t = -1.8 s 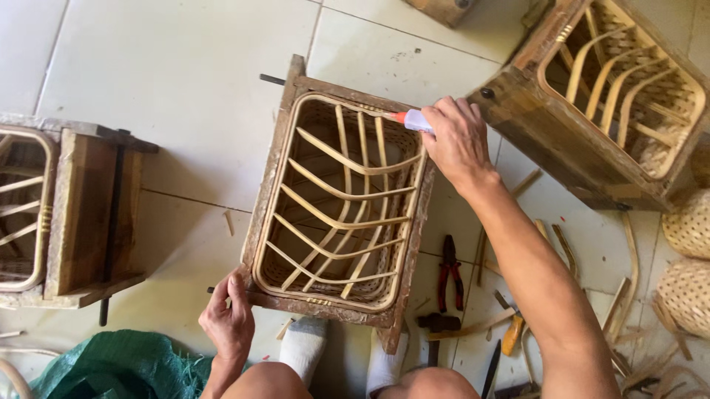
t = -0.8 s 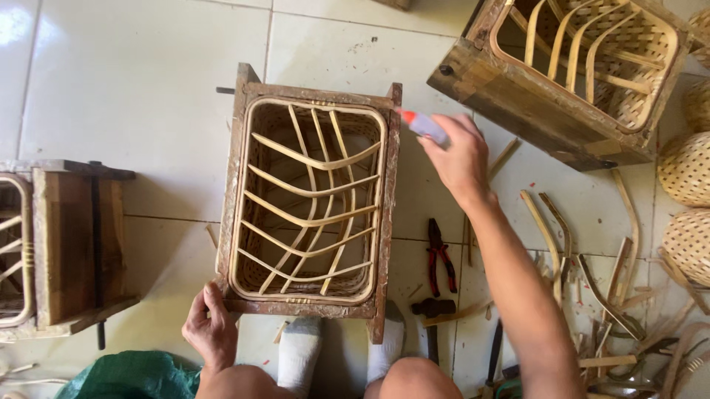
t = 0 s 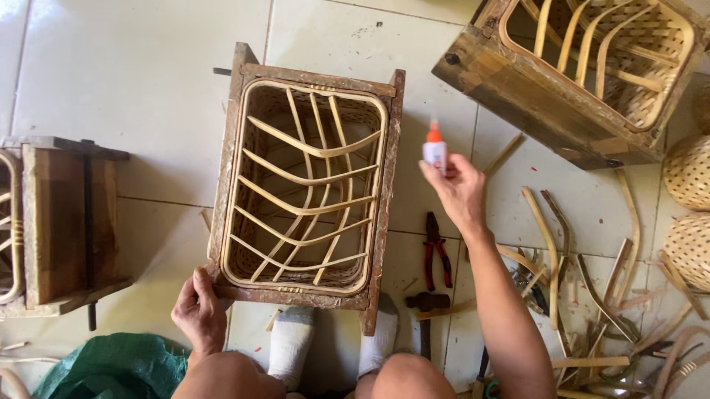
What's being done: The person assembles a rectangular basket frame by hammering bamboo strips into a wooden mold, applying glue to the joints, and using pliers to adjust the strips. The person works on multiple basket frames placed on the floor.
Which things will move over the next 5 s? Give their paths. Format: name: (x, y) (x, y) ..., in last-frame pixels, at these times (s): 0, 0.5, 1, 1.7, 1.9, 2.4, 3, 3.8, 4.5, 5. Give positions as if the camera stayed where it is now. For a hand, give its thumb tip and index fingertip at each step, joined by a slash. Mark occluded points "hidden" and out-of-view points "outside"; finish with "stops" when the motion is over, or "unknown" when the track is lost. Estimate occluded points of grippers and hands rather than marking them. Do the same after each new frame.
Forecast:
small glue bottle with red nozzle: (435, 152) (394, 170) (394, 183) (499, 199) (512, 223) (496, 194) stops
wooden mold holding a basket with bamboo braces: (307, 188) (308, 183) (310, 181) (299, 183) (308, 193) (308, 193) (289, 176) (294, 177) (306, 178) (254, 145)
wooden mold holding a basket with bamboo braces: (50, 227) (50, 227) (50, 227) (50, 227) (50, 227) (50, 227) outside outside stops
left hand: (200, 272)/(204, 270) (201, 273)/(205, 270) (200, 271)/(203, 269) (182, 278)/(202, 281) (133, 306)/(165, 300) outside (5, 270)/(18, 272) (81, 68)/(109, 52) (118, 274)/(91, 273) (96, 203)/(44, 211)
right hand: (426, 170)/(436, 164) (397, 171)/(397, 182) (396, 186)/(396, 194) (483, 196)/(495, 195) (495, 209)/(516, 204) (428, 238)/(434, 225) (347, 236)/(378, 201) (357, 222)/(383, 202) (364, 222)/(376, 201) (307, 236)/(316, 213)

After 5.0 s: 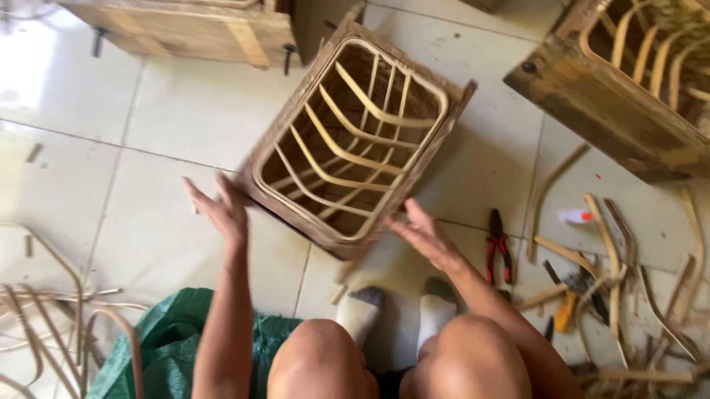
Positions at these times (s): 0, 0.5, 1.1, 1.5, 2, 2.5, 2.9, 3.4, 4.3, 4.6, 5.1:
wooden mold holding a basket with bamboo braces: (349, 142) (322, 123) (317, 145) (302, 159) (302, 156) (309, 148) (300, 148) (295, 151) (289, 142) (283, 135) (286, 132)
dark hammer: (479, 304) (479, 304) (479, 304) (479, 304) (479, 304) (479, 304) (479, 304) (483, 293) (374, 194) (205, 189) (212, 180)
left hand: (221, 176)/(181, 178) (272, 205)/(261, 197) (229, 197)/(228, 189) (212, 209)/(212, 224) (181, 202)/(197, 203) (213, 215)/(196, 214) (212, 215)/(165, 234) (202, 220)/(174, 234) (204, 216)/(174, 223) (220, 221)/(170, 224) (220, 224)/(174, 223)
right hand: (393, 224)/(397, 207) (444, 86)/(458, 77) (413, 208)/(427, 188) (401, 228)/(409, 207) (397, 221)/(405, 206) (445, 228)/(464, 198) (487, 254)/(508, 244) (478, 277)/(491, 266) (381, 204)/(383, 205) (204, 193)/(199, 185) (204, 182)/(211, 180)

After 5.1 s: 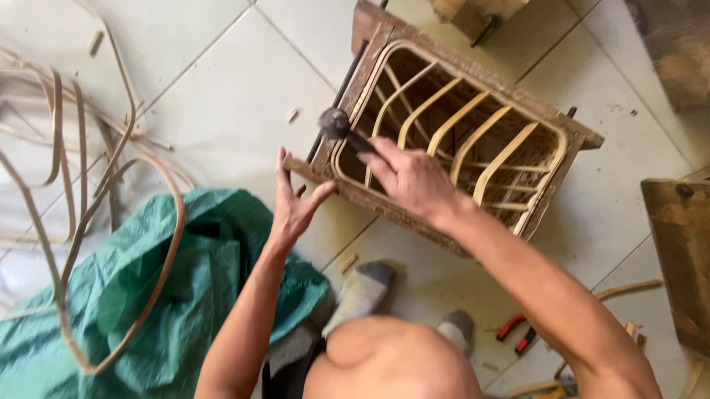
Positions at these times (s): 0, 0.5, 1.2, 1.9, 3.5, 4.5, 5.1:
wooden mold holding a basket with bamboo braces: (449, 139) (455, 138) (454, 138) (455, 164) (427, 202) (449, 195) (445, 186)
dark hammer: (361, 144) (364, 141) (352, 153) (613, 298) (512, 331) stops
knife with black blade and wooden handle: hidden hidden hidden hidden outside (593, 166) (572, 151)
left hand: (333, 187)/(279, 148) (335, 191)/(279, 148) (331, 185)/(283, 141) (489, 132)/(489, 88) (490, 143)/(475, 135) (448, 140)/(458, 126) (452, 139)/(462, 120)
right hand: (371, 154)/(369, 150) (369, 160)/(364, 148) (357, 164)/(356, 153) (588, 308)/(583, 305) outside (558, 151)/(555, 140) (536, 144)/(536, 142)

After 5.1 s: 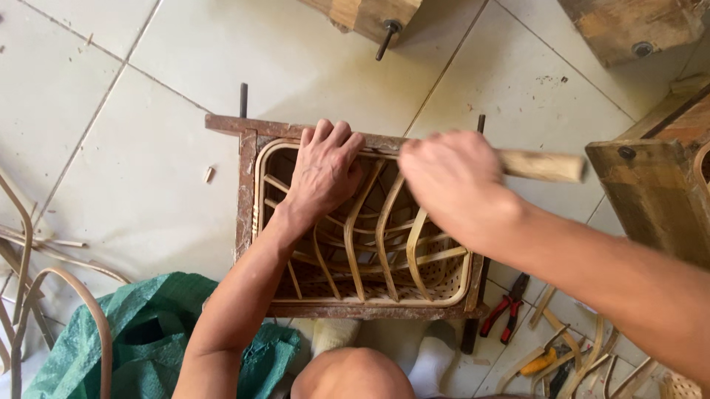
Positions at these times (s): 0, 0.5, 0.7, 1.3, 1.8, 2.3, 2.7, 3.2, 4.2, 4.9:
knife with black blade and wooden handle: (477, 161) (487, 149) (488, 155) (473, 153) (452, 131) (433, 115) (445, 164) (465, 157) (423, 73) (433, 74)
left hand: (354, 164)/(357, 142) (354, 165)/(357, 143) (352, 162)/(355, 143) (352, 163)/(352, 136) (348, 161)/(351, 134) (344, 156)/(349, 126) (347, 154)/(350, 128) (346, 164)/(351, 137) (323, 161)/(313, 128) (330, 164)/(312, 132)
right hand: (437, 164)/(437, 160) (462, 139)/(456, 156) (454, 146)/(443, 151) (434, 147)/(430, 150) (399, 159)/(401, 160) (392, 143)/(400, 140) (394, 167)/(394, 151) (403, 161)/(406, 158) (383, 118)/(397, 116) (402, 109)/(412, 115)

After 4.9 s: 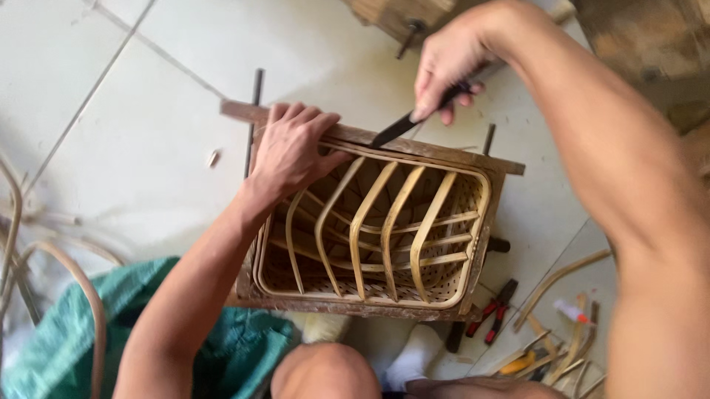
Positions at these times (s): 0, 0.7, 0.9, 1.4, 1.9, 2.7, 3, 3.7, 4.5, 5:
wooden mold holding a basket with bamboo braces: (372, 222) (370, 227) (369, 222) (370, 224) (366, 220) (356, 208) (354, 212) (361, 241) stops
knife with black blade and wooden handle: (460, 89) (479, 163) (476, 118) (462, 96) (678, 198) (562, 347) (522, 347) (496, 356) (485, 350) (485, 350)
left hand: (350, 165)/(335, 132) (347, 161)/(333, 121) (344, 161)/(330, 118) (344, 161)/(332, 121) (349, 157)/(337, 120) (434, 162)/(431, 145) (430, 173)/(430, 152) (317, 327)/(319, 311) (316, 337)/(326, 320) (262, 343)/(256, 325)
right hand: (427, 119)/(435, 125) (441, 158)/(441, 166) (423, 137)/(430, 146) (420, 120)/(428, 124) (519, 167)/(534, 177) (548, 315)/(542, 317) (508, 327)/(506, 329) (480, 340)/(489, 341) (519, 347)/(522, 346) (540, 328)/(562, 330)

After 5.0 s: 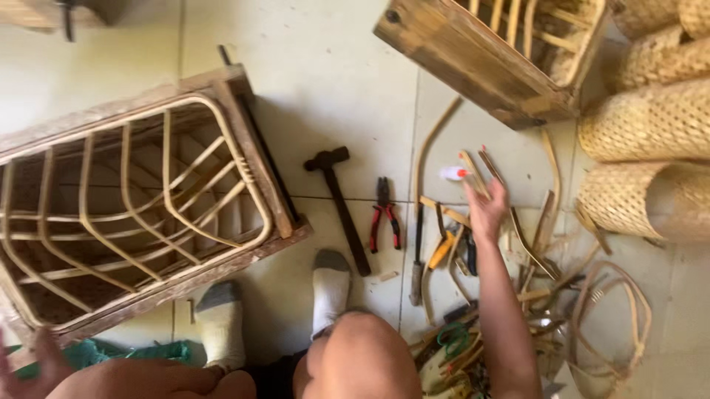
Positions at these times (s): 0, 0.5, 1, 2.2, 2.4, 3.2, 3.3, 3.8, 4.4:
small glue bottle with red nozzle: (454, 173) (452, 166) (448, 154) outside outside outside outside outside outside
wooden mold holding a basket with bamboo braces: (128, 211) (128, 211) (128, 211) (120, 187) (113, 188) (116, 189) (113, 190) (108, 190) (123, 188)
left hand: (88, 340)/(51, 327) (38, 248)/outside (69, 175)/outside outside outside outside outside outside outside
right hand: (464, 178)/(490, 166) (437, 155)/(465, 149) (449, 137)/(452, 145) (48, 131)/(8, 95) (48, 131)/(3, 98) (29, 126)/outside (16, 126)/outside (9, 127)/outside (112, 105)/(82, 76)

